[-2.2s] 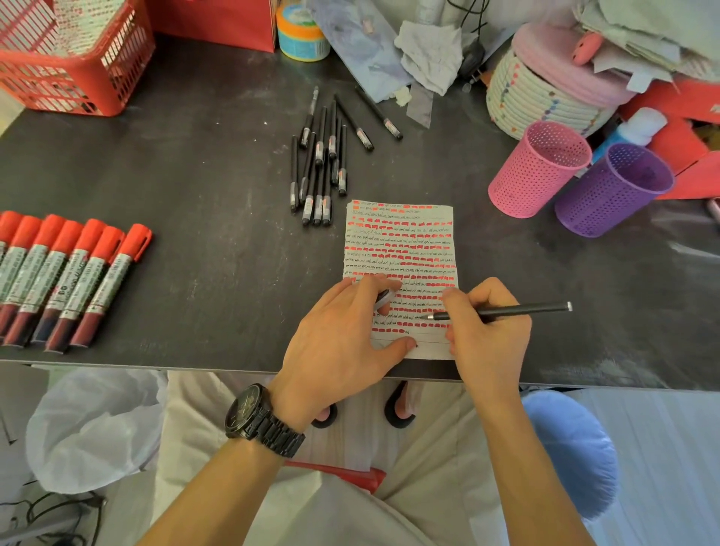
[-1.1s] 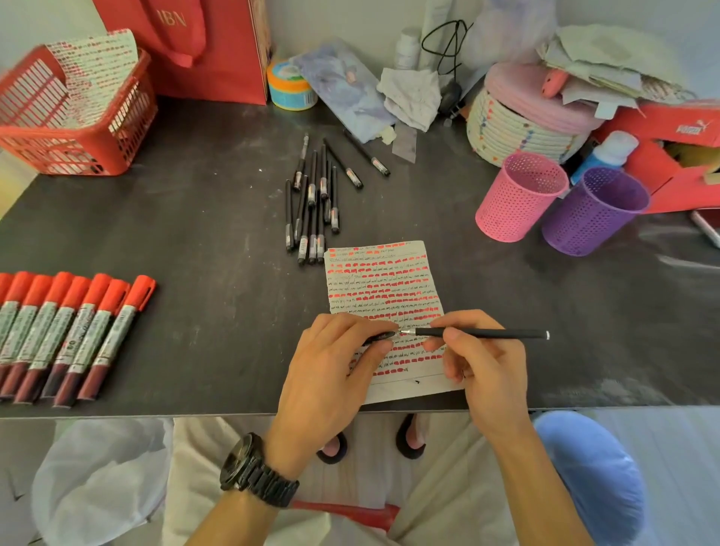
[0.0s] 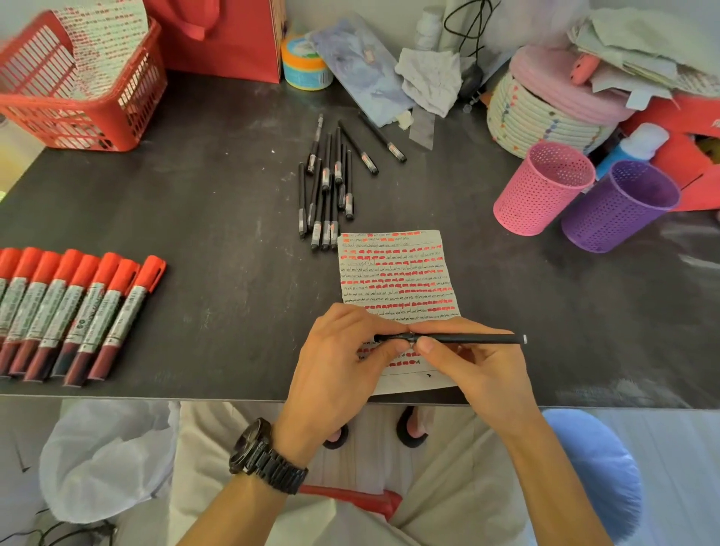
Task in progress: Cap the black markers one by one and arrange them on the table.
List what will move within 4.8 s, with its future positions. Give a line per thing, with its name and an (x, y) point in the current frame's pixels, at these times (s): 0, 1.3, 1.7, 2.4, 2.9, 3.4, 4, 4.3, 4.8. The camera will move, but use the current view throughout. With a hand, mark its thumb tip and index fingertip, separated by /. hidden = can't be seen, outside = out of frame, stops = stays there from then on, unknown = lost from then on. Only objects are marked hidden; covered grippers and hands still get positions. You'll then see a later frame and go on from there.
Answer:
black marker pen: (450, 338) (569, 327) (559, 314) stops
black marker pen: (303, 199) (303, 199) (303, 199) (303, 199) (303, 199) (303, 199) (278, 170) (331, 210) (471, 394)
left hand: (404, 339)/(406, 320) (414, 349)/(404, 309) (411, 349)/(403, 310) (412, 349)/(404, 312) (413, 348)/(404, 308) (312, 211)/(304, 199) (278, 190)/(270, 200) (291, 229)/(303, 233) (432, 408)/(418, 413)
right hand: (420, 339)/(417, 313) (545, 329)/(570, 328) (557, 311)/(562, 310) (561, 316)/(561, 311) (458, 318)/(460, 294) (454, 323)/(456, 298) (454, 313)/(454, 286) (485, 318)/(484, 293) (440, 405)/(428, 396)

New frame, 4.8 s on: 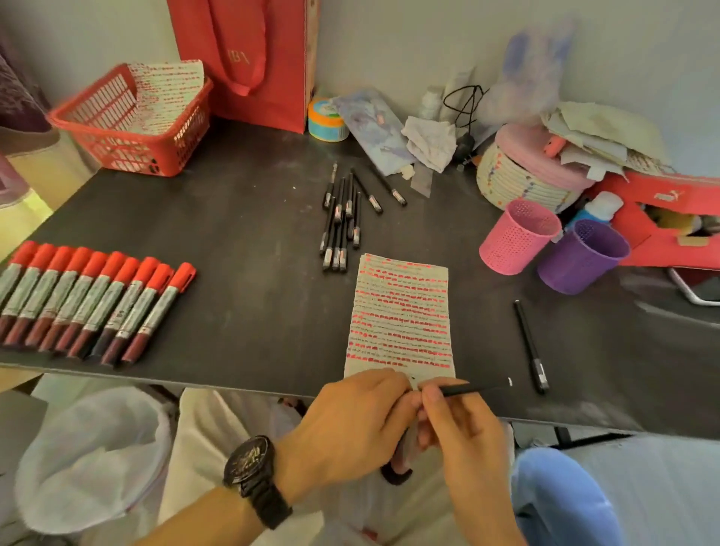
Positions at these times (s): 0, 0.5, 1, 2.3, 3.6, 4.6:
black marker pen: (452, 390) (496, 350) (483, 342) (469, 346) (492, 336) (475, 338)
left hand: (420, 395)/(407, 407) (408, 399)/(369, 395) (415, 374)/(396, 337) (414, 372)/(390, 338) (382, 328)/(393, 338) (407, 344)/(408, 330)
right hand: (426, 395)/(417, 388) (468, 345)/(463, 349) (442, 322)/(446, 343) (436, 331)/(442, 351) (473, 309)/(458, 329) (459, 326)/(452, 331)

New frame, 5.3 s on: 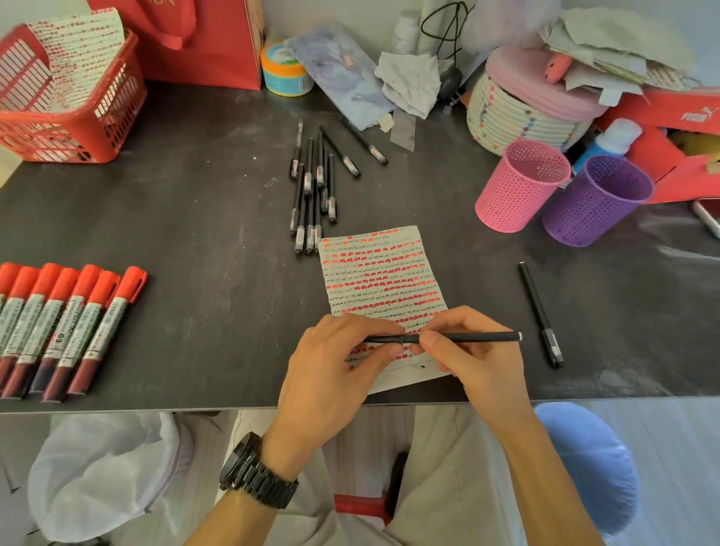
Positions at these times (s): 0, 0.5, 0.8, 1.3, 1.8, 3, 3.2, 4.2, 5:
black marker pen: (444, 338) (428, 341) (473, 311) (619, 307) (564, 314) (555, 313) stops
clear pen with black grip: (297, 149) (297, 149) (297, 149) (297, 149) (297, 149) (297, 149) (297, 149) (302, 142) (337, 175)
paper with red and black scribbles: (384, 306) (384, 306) (396, 297) (403, 306) stops
left hand: (396, 344)/(396, 317) (397, 351)/(404, 330) (392, 351)/(380, 301) (394, 355)/(383, 323) (393, 354)/(383, 324) (401, 351)/(388, 317) (397, 355)/(387, 324) (295, 171)/(302, 155) (270, 192)/(297, 203)
right hand: (425, 334)/(423, 329) (405, 337)/(406, 332) (459, 300)/(449, 308) (593, 307)/(595, 321) (550, 307)/(558, 297) (471, 304)/(469, 290) (428, 316)/(427, 297) (429, 311)/(426, 292) (443, 307)/(443, 289)

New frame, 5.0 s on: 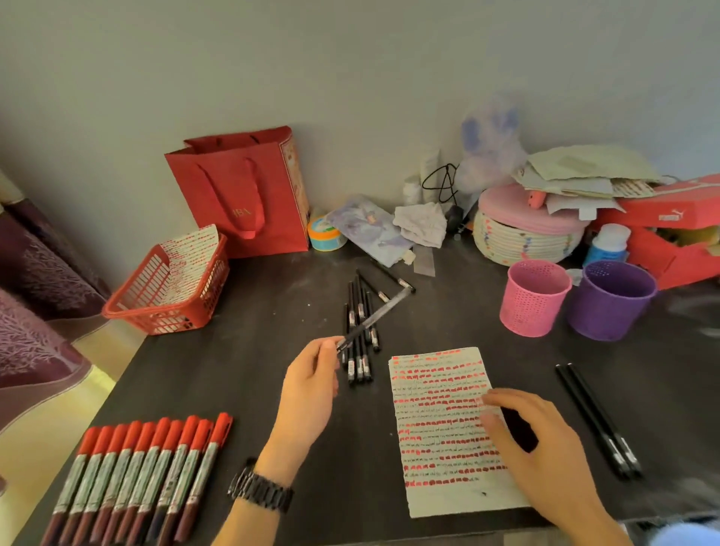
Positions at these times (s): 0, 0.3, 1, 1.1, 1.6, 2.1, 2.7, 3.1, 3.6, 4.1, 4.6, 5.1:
clear pen with black grip: (374, 317) (503, 435) (613, 460) (585, 447) (537, 441) (529, 441) (531, 441) (529, 442) (551, 428) (540, 433) (537, 440) (512, 449)
left hand: (325, 338)/(346, 344) (432, 426)/(460, 442) (395, 475)/(383, 511) (449, 471)/(425, 473) (463, 479)/(436, 444) (463, 479)/(435, 447) (464, 481)/(435, 447) (464, 480)/(435, 449) (462, 475)/(440, 443) (436, 443)/(437, 421) (442, 453)/(435, 434) (445, 456)/(445, 439)
right hand: (484, 421)/(480, 403) (498, 430)/(488, 420) (558, 439)/(548, 451) (528, 428)/(524, 439) (486, 433)/(503, 460) (484, 437)/(501, 462) (487, 436)/(503, 463) (487, 437)/(500, 461) (497, 406)/(511, 437) (511, 422)/(505, 428) (512, 435)/(501, 431) (496, 448)/(486, 442)

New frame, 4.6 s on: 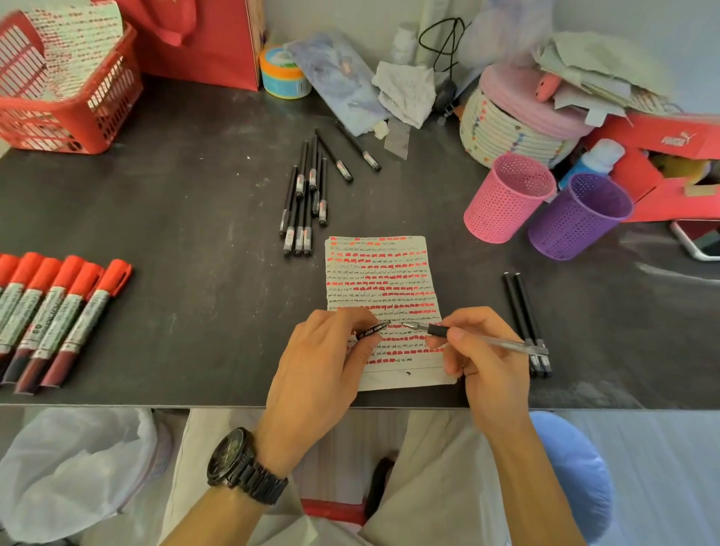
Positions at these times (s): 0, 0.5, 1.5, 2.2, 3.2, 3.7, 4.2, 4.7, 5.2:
clear pen with black grip: (476, 337) (448, 343) (571, 319) (550, 318) (525, 281) (546, 326) stops
black marker pen: (288, 200) (288, 200) (288, 200) (288, 200) (288, 200) (288, 200) (288, 200) (250, 189) (385, 264)
left hand: (375, 338)/(372, 319) (378, 341)/(381, 325) (378, 345)/(372, 327) (374, 345)/(371, 327) (374, 342)/(371, 323) (377, 343)/(373, 323) (284, 207)/(266, 196) (246, 199)/(231, 197) (334, 267)/(352, 291)
right hand: (453, 329)/(443, 324) (434, 339)/(425, 332) (550, 313)/(539, 314) (539, 311)/(543, 304) (514, 303)/(511, 296) (413, 327)/(413, 307) (413, 324)/(414, 306) (412, 321)/(414, 302) (454, 311)/(453, 299)

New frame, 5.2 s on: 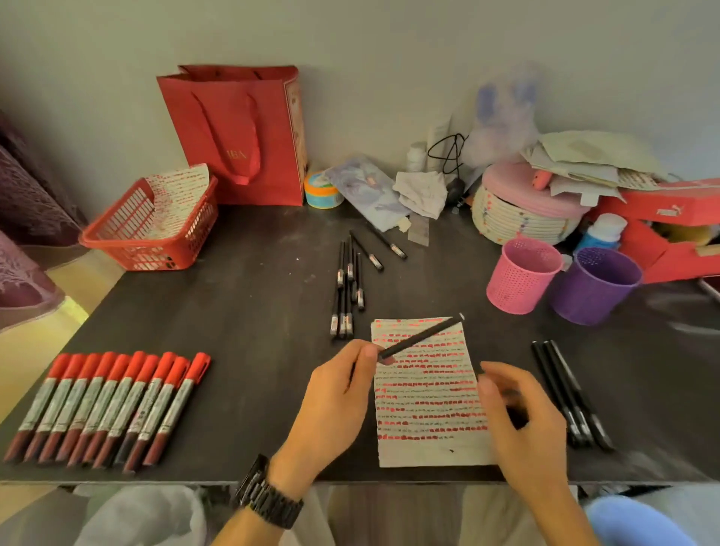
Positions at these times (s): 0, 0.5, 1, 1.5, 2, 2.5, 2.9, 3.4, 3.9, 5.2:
black marker pen: (414, 340) (489, 463) (551, 415) (510, 401) (508, 404) (508, 402) (510, 402) (517, 398) (520, 394) (475, 403)
left hand: (373, 346)/(389, 365) (452, 468)/(423, 496) (464, 460)/(425, 451) (463, 443)/(432, 388) (465, 444)/(427, 391) (467, 445)/(429, 392) (465, 445)/(429, 396) (465, 447)/(430, 393) (413, 395)/(419, 379) (434, 422)/(434, 400)
right hand: (480, 378)/(478, 368) (466, 451)/(456, 488) (522, 398)/(503, 409) (461, 384)/(478, 411) (467, 390)/(481, 414) (468, 393)/(481, 415) (468, 392)/(481, 413) (473, 385)/(486, 410) (500, 381)/(496, 390) (460, 397)/(459, 395)

